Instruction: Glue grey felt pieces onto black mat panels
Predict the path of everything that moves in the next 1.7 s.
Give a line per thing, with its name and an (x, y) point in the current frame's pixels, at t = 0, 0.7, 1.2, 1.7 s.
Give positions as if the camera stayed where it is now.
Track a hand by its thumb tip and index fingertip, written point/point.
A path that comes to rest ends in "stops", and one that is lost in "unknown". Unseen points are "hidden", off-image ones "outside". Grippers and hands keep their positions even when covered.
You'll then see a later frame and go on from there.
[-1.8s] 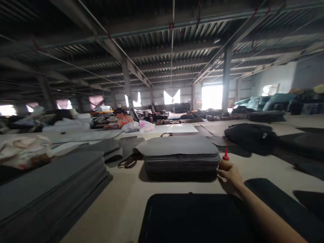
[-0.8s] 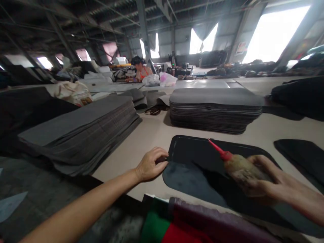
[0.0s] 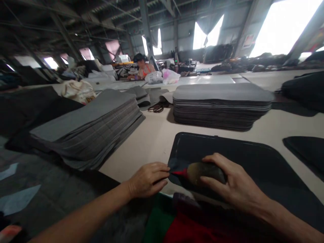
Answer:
glue bottle with red nozzle: (201, 173) (189, 170) (188, 172) (186, 170)
right hand: (204, 175)/(203, 166) (194, 170)/(193, 171) (193, 173)/(193, 174) (190, 172)/(189, 172)

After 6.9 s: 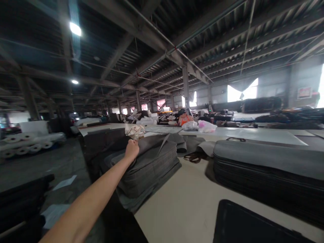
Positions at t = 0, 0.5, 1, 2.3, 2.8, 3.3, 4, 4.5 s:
grey felt piece: hidden (153, 136) (216, 194) outside outside outside outside outside
grey felt piece: hidden hidden (175, 168) (174, 189) stops

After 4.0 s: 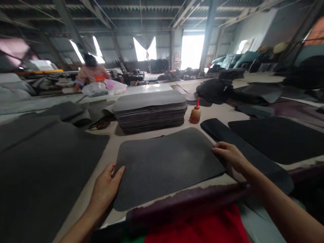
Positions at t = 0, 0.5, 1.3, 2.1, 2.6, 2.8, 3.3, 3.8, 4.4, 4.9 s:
left hand: (125, 166)/(123, 164) (128, 163)/(122, 163) (127, 146)/(129, 152) (132, 148)/(131, 145) (132, 147)/(126, 142) (133, 157)/(122, 147) (128, 177)/(122, 160) (128, 180)/(122, 161) (125, 179)/(119, 161) (127, 161)/(123, 152)
right hand: (211, 149)/(215, 151) (212, 152)/(215, 155) (211, 153)/(213, 154) (211, 153)/(212, 154) (212, 152)/(214, 150) (212, 152)/(215, 149) (213, 152)/(216, 150) (213, 153)/(215, 150) (215, 151)/(218, 149) (207, 156)/(207, 155)

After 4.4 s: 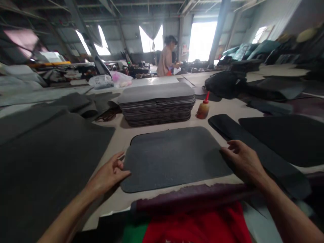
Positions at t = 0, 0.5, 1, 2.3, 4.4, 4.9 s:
grey felt piece: (175, 157) (174, 157) (172, 159) (174, 156) (174, 156) (166, 87)
left hand: (130, 171)/(125, 153) (132, 154)/(128, 144) (134, 139)/(131, 136) (168, 143)/(167, 133) unknown
right hand: (223, 149)/(227, 146) (214, 153)/(214, 152) (214, 154)/(214, 153) (191, 134)/(190, 131) unknown

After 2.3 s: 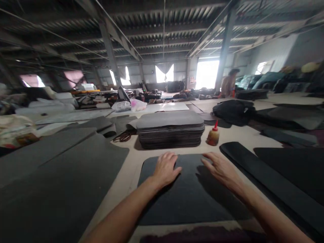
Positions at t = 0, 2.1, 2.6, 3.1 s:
grey felt piece: (188, 188) (188, 188) (181, 132) (171, 64)

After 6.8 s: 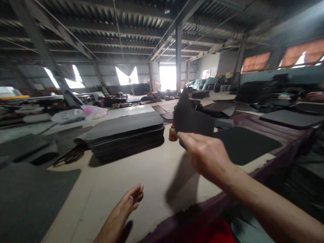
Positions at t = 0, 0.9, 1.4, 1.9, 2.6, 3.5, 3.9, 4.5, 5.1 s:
glue bottle with red nozzle: (173, 134) (173, 134) (173, 134) (173, 134) (173, 134) (176, 137) (162, 172) (128, 206) (122, 212)
black mat panel: (192, 122) (141, 190) (142, 190) (142, 191) (136, 191) stops
left hand: (126, 195)/(137, 187) (110, 201)/(109, 191) (105, 204)/(100, 194) (101, 207)/(99, 193) (153, 220)/(152, 205) (155, 221)/(152, 207) (162, 242)/(154, 210) outside/(156, 207) outside/(155, 205)
right hand: (187, 149)/(177, 141) (190, 183)/(186, 176) (189, 187)/(185, 180) (189, 187)/(186, 183) (173, 138)/(175, 135) (171, 145)/(173, 138) (159, 181)/(163, 165) (124, 214)/(123, 200) (118, 218)/(114, 209)

